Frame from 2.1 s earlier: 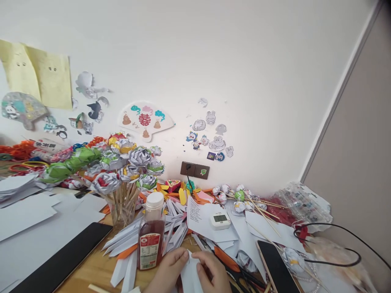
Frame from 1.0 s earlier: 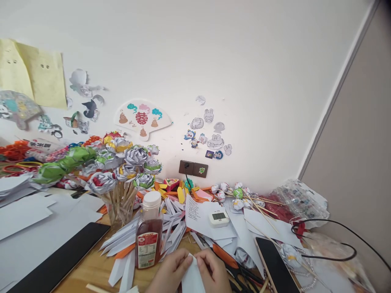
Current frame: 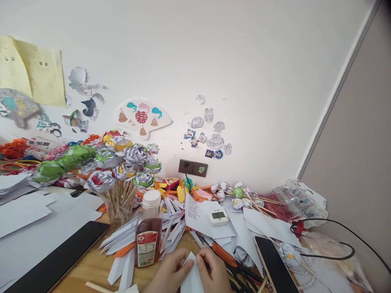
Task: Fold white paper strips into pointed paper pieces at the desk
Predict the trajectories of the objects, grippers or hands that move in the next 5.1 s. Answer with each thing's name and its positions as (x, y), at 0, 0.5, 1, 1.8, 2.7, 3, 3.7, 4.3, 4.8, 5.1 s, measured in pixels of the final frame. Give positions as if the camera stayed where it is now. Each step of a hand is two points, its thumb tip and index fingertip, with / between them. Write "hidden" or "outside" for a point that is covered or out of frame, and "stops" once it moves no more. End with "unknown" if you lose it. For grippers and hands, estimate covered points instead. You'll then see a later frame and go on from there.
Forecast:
white paper strip folded into a pointed piece: (192, 276) (190, 281) (189, 279) (186, 246) (195, 250) (192, 246) (190, 250) (189, 250) stops
left hand: (196, 258)/(187, 270) (196, 256)/(190, 269) (194, 254)/(185, 269) (191, 248)/(191, 253) (201, 269)/(199, 261) (200, 265)/(197, 254) (201, 272)/(198, 260) (202, 269)/(197, 264) (201, 272)/(196, 267) (201, 270)/(194, 267)
right hand: (198, 256)/(196, 263) (197, 260)/(196, 274) (197, 259)/(196, 275) (191, 266)/(190, 260) (198, 255)/(203, 238) (198, 255)/(200, 240) (197, 261)/(198, 242) (198, 263)/(198, 242) (196, 264)/(197, 244) (200, 255)/(199, 243)

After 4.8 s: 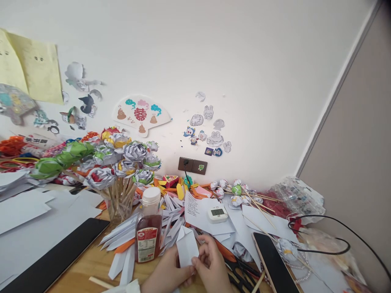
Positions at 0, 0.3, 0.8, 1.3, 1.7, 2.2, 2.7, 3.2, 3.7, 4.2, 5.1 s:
white paper strip folded into a pointed piece: (187, 247) (186, 248) (198, 259) (188, 266) (191, 269) (189, 268) (188, 269) (188, 270) (192, 274) (191, 277) (193, 247)
left hand: (200, 267)/(195, 263) (200, 265)/(194, 262) (192, 256)/(193, 246) (194, 249)/(187, 256) (194, 251)/(187, 260) (192, 248)/(186, 259) (192, 245)/(190, 255) (195, 250)/(192, 256) (194, 249)/(188, 264) (193, 252)/(191, 261) (188, 238)/(184, 244)
right hand: (196, 259)/(197, 240) (199, 251)/(198, 239) (211, 242)/(204, 241) (200, 249)/(198, 241) (199, 253)/(193, 241) (196, 256)/(190, 244) (199, 260)/(187, 241) (196, 257)/(189, 242) (196, 253)/(195, 261) (194, 256)/(195, 266) (205, 242)/(202, 237)

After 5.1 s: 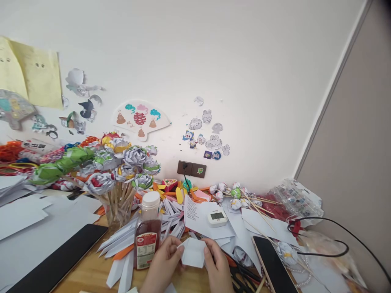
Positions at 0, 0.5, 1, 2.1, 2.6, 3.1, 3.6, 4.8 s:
white paper strip folded into a pointed piece: (193, 252) (193, 256) (194, 258) (192, 260) (192, 261) (192, 267) (192, 267) (192, 273)
left hand: (188, 243)/(183, 250) (189, 246)/(191, 244) (189, 246)/(191, 243) (193, 251)/(190, 250) (193, 252)/(192, 255) (195, 258)/(193, 261) (193, 256)/(191, 264) (194, 261)/(193, 269)
right hand: (205, 247)/(201, 242) (205, 248)/(199, 245) (206, 248)/(202, 247) (203, 251)/(198, 248) (201, 253)/(198, 253) (199, 255)/(196, 258) (200, 255)/(196, 255) (199, 265)/(195, 252)

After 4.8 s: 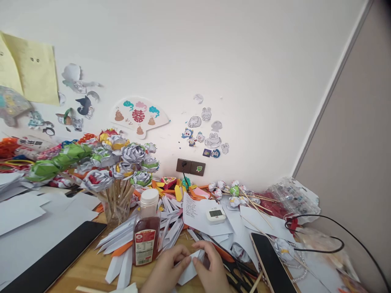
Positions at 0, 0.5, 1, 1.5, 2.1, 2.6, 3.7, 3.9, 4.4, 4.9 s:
white paper strip folded into a pointed piece: (190, 269) (188, 271) (186, 275) (187, 277) (187, 277) (190, 270) (193, 264) (190, 250) (191, 245) (191, 249)
left hand: (192, 258)/(192, 265) (192, 256)/(190, 265) (194, 257)/(195, 263) (194, 256)/(193, 267) (194, 256)/(191, 269) (192, 256)/(190, 268) (194, 254)/(188, 257) (187, 244)/(182, 246) (186, 241)/(187, 242) (187, 242)/(190, 243)
right hand: (197, 261)/(193, 248) (198, 257)/(193, 251) (196, 256)/(192, 255) (195, 256)/(193, 258) (195, 255)/(193, 260) (198, 251)/(196, 257) (201, 246)/(196, 241) (194, 258)/(192, 248) (200, 248)/(196, 246) (201, 247)/(197, 242)

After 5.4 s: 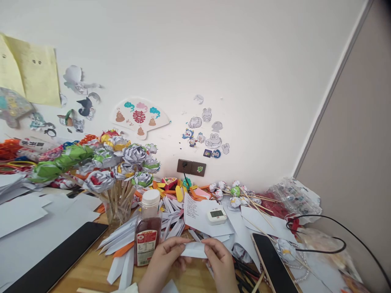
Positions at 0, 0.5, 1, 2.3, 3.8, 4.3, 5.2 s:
white paper strip folded into a pointed piece: (194, 250) (192, 257) (192, 258) (192, 257) (192, 256) (193, 255) (194, 249)
left hand: (188, 244)/(192, 243) (191, 245)/(190, 251) (194, 250)/(194, 247) (191, 246)/(191, 251) (194, 250)/(190, 259) (192, 248)/(190, 255) (190, 248)/(192, 246)
right hand: (205, 245)/(201, 244) (202, 250)/(198, 248) (199, 251)/(194, 249) (201, 249)/(198, 252) (198, 252)/(195, 254) (201, 247)/(197, 250) (200, 250)/(197, 248)

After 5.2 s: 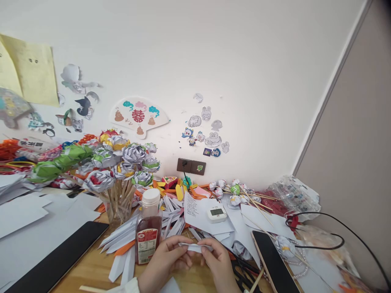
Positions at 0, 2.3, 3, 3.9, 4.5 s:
white paper strip folded into a pointed piece: (194, 247) (204, 250) (204, 254) (195, 243) (196, 243)
flat white paper strip: (170, 286) (170, 286) (170, 286) (170, 286) (201, 285)
right hand: (201, 247)/(197, 246) (209, 235)/(209, 231) (216, 241)/(215, 232) (191, 256)/(191, 239) outside/(204, 269)

